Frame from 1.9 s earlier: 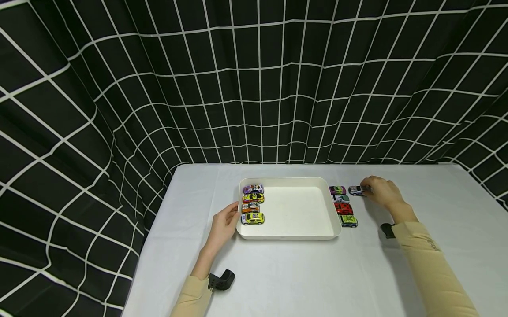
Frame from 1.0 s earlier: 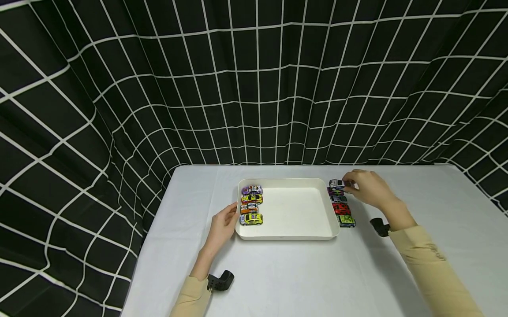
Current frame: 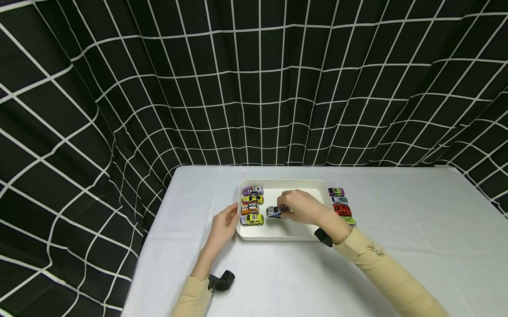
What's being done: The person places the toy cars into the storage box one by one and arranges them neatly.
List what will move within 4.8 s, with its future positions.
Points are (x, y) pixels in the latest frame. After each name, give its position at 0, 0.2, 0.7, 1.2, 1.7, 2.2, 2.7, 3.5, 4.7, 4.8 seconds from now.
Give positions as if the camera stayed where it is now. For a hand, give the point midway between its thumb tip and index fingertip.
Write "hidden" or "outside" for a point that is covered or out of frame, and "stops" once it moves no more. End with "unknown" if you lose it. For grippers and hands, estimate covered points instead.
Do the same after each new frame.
silver and lavender toy car: (277, 212) (269, 218) (256, 228) (251, 230) stops
right hand: (287, 214) (278, 219) (265, 229) (259, 231) (259, 232) (267, 221) (299, 214) (351, 216) (352, 223) (353, 224)

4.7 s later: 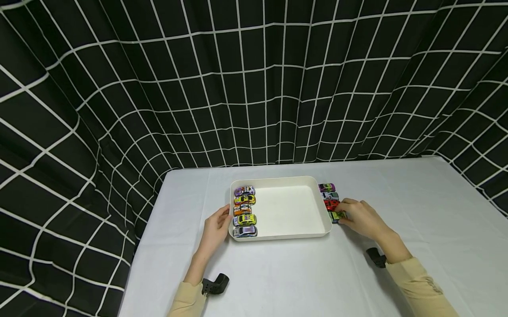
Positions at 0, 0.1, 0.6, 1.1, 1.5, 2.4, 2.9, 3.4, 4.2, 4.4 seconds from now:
lime green toy car: (339, 217) (339, 216) (340, 211) (325, 198) (307, 193) (276, 192) (270, 190) stops
right hand: (342, 218) (343, 218) (349, 212) (335, 199) (316, 194) (286, 194) (278, 191) (275, 188) (277, 188) (285, 186)

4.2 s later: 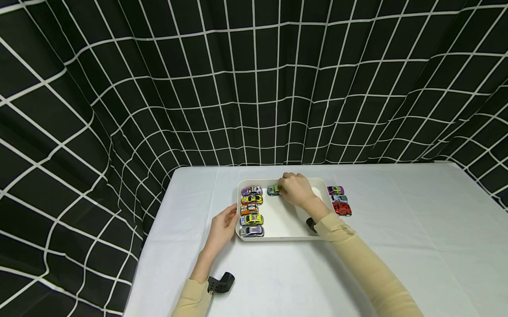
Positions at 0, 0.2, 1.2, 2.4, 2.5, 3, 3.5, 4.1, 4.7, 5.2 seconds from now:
red toy car: (342, 209) (342, 209) (342, 209) (343, 208) (343, 208) (346, 202) (332, 194) (309, 194) (289, 196) (280, 197)
right hand: (286, 189) (294, 187) (341, 199) (348, 209) (348, 209) (352, 202) (337, 195) (314, 195) (294, 197) (285, 198)

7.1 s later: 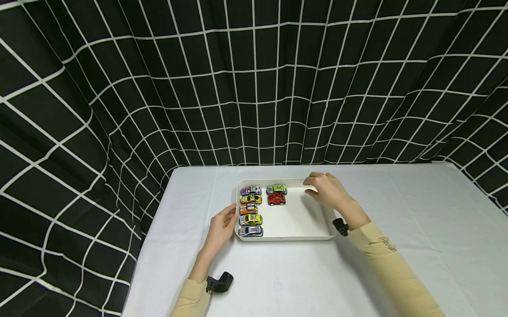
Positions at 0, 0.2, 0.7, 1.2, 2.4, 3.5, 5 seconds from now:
pale blue-gray toy car: (338, 199) (338, 199) (338, 199) (338, 198) (340, 199) (315, 198) (279, 208)
right hand: (310, 189) (323, 190) (338, 195) (340, 198) (345, 199) (321, 199) (288, 211)

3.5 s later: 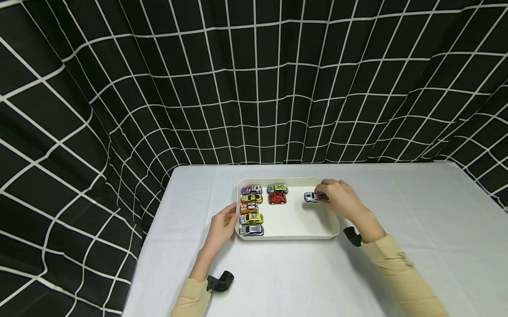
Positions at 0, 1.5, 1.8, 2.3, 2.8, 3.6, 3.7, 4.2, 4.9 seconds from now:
pale blue-gray toy car: (316, 197) (280, 208) stops
right hand: (322, 198) (289, 210) (288, 210) (291, 204) (316, 190) (341, 187) stops

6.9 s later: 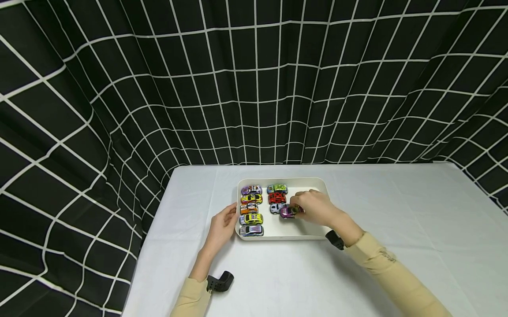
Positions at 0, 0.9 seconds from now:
purple and green toy car: (290, 212) (281, 217)

